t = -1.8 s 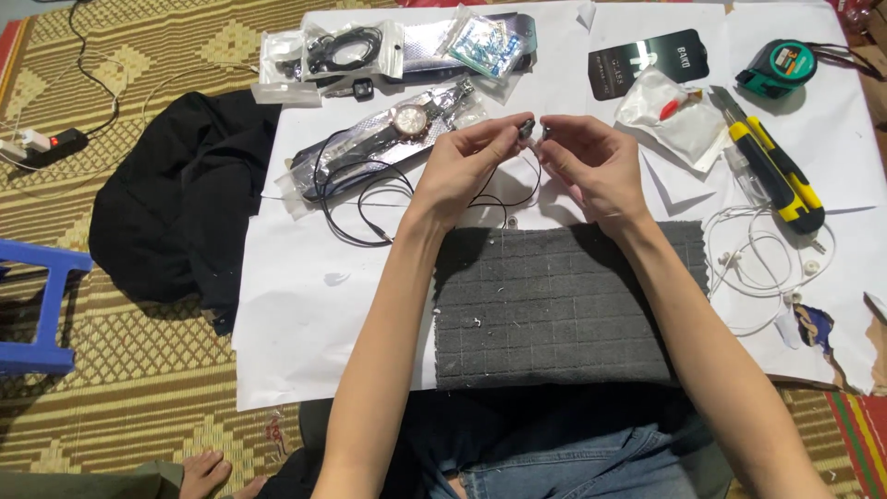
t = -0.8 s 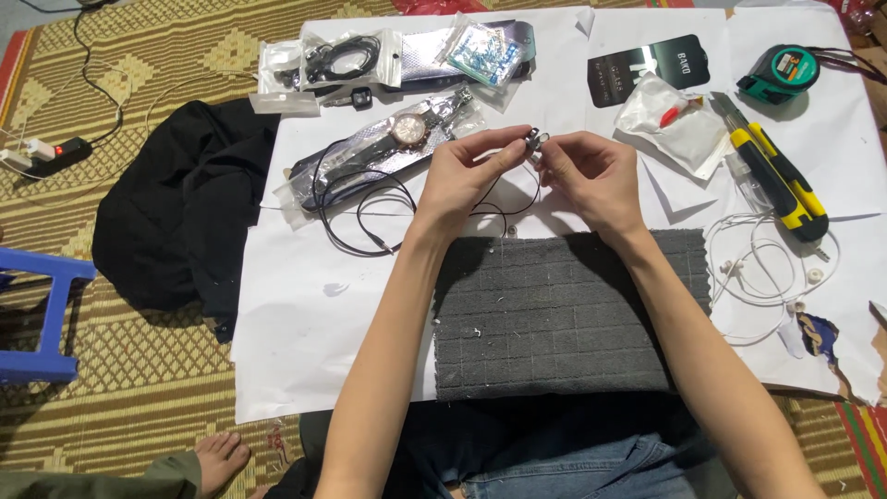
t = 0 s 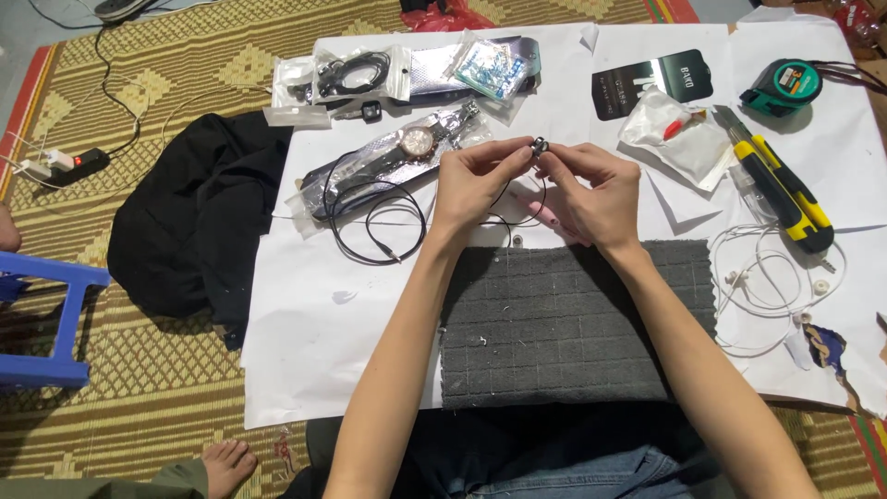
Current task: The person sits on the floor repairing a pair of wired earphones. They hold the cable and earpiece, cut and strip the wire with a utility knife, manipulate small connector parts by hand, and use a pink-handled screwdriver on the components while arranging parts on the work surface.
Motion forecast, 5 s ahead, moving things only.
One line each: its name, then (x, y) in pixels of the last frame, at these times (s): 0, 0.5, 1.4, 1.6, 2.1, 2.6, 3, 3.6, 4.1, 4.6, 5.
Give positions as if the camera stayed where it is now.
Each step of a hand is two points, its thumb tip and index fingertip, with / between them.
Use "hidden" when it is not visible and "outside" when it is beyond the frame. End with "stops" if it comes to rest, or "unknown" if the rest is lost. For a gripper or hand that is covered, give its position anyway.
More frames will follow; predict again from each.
black wired earphones: (495, 222) (492, 220) (497, 219) (498, 219) (498, 218) (499, 220) (502, 221) (498, 225) (489, 224) (473, 224) (475, 221)
left hand: (532, 153)/(528, 139) (530, 152)/(524, 138) (538, 153)/(534, 137) (542, 156)/(539, 139) (537, 154)/(534, 137) (538, 158)/(534, 140) (539, 159)/(535, 143) (536, 162)/(531, 142) (511, 142)/(517, 135) (499, 142)/(507, 135) (498, 141)/(504, 134)
right hand: (540, 156)/(541, 140) (534, 159)/(538, 145) (545, 150)/(546, 144) (549, 147)/(545, 151) (542, 151)/(542, 151) (546, 153)/(545, 157) (543, 158)/(543, 156) (544, 152)/(542, 152) (601, 163)/(602, 137) (772, 171)/(790, 156) (743, 168)/(779, 151)

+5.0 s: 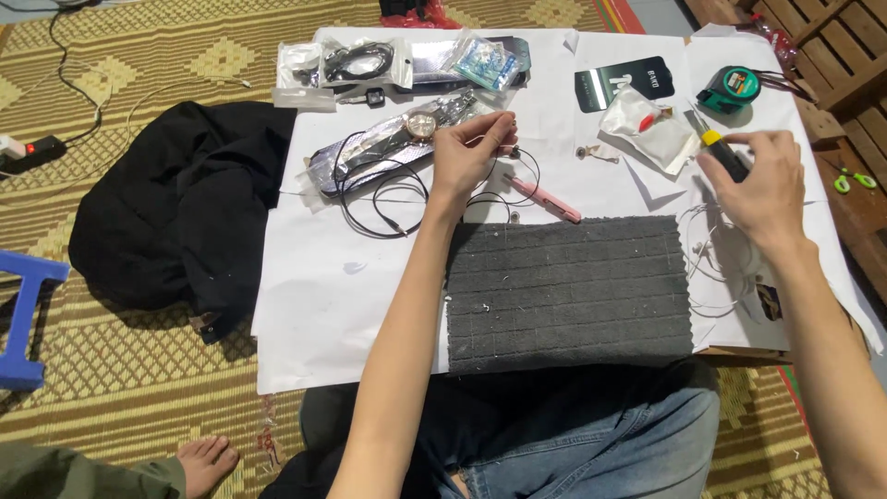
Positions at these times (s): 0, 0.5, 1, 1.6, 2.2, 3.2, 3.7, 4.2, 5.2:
yellow and black utility knife: (723, 155) (725, 174) stops
left hand: (511, 121)/(513, 117) (511, 122)/(510, 115) (524, 134)/(529, 122) (525, 121)/(521, 110) (528, 125)/(522, 115) (525, 123)/(517, 114) (503, 115)/(497, 104) (526, 126)/(514, 118) (525, 121)/(518, 116)
right hand: (703, 157)/(730, 143) (514, 147)/(513, 122) (525, 137)/(517, 117) (526, 129)/(533, 108) (526, 130)/(530, 114) (523, 129)/(531, 95) (545, 117)/(548, 102) (530, 124)/(535, 108) (533, 122)/(536, 109)

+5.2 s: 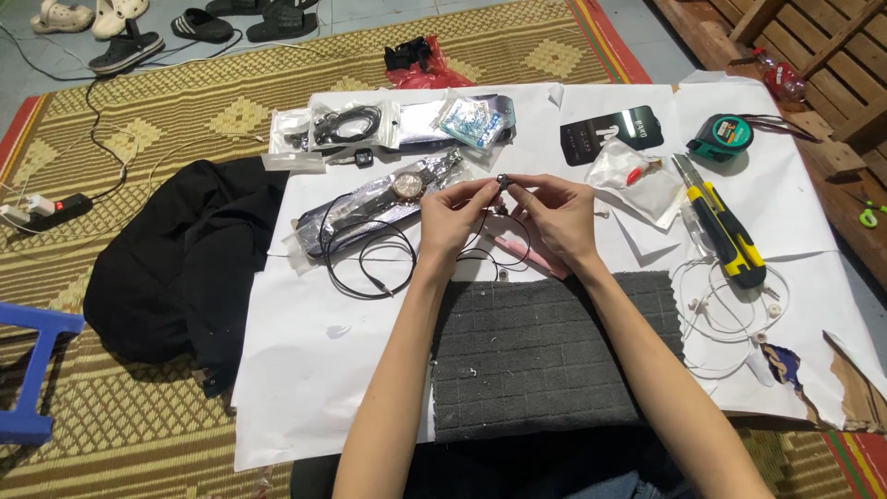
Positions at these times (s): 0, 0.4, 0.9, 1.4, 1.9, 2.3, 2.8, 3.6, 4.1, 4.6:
black wired earphones: (473, 252) (472, 253) (472, 252) (475, 254) (477, 253) (477, 254) (476, 254) (457, 252) (441, 265) (441, 265)
left hand: (499, 186)/(494, 180) (497, 186)/(493, 181) (497, 183)/(491, 180) (495, 183)/(493, 172) (502, 183)/(499, 174) (507, 186)/(504, 180) (500, 185)/(497, 182) (468, 171)/(452, 164) (440, 158)/(438, 153) (443, 237)/(448, 232)
right hand: (507, 187)/(509, 174) (502, 187)/(505, 175) (504, 188)/(505, 174) (517, 182)/(513, 181) (516, 181)/(513, 183) (513, 184)/(513, 185) (512, 184)/(512, 173) (492, 207)/(497, 197) (515, 188)/(520, 178) (520, 183)/(527, 178)

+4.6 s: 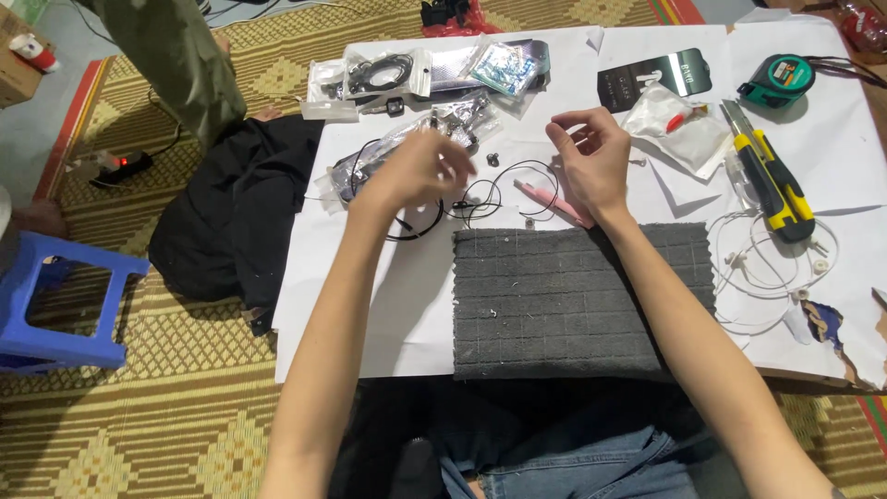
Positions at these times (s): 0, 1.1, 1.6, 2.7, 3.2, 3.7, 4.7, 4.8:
black wired earphones: (467, 205) (488, 189) (495, 200) stops
left hand: (466, 180)/(471, 175) (527, 123)/(525, 109) (530, 128)/(539, 109) (537, 133)/(528, 119) (531, 133)/(522, 124) stops
right hand: (545, 125)/(552, 120) (546, 122)/(552, 119) (550, 119)/(549, 125) (542, 127)/(543, 127) (538, 129)/(541, 122) (528, 138)/(538, 118) (526, 140)/(541, 105) (526, 139)/(538, 112)

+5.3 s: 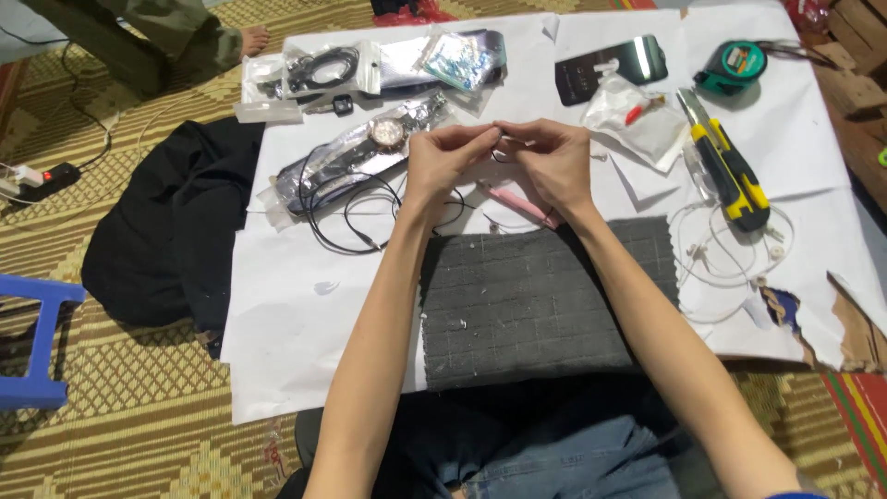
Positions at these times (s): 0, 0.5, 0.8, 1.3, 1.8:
left hand: (498, 135)/(486, 127) (498, 132)/(495, 124) (497, 138)/(488, 122) (497, 129)/(492, 115) (488, 114)/(486, 108)
right hand: (493, 146)/(500, 123) (489, 144)/(492, 114) (487, 145)/(488, 123) (487, 145)/(485, 125) (575, 97)/(564, 94)

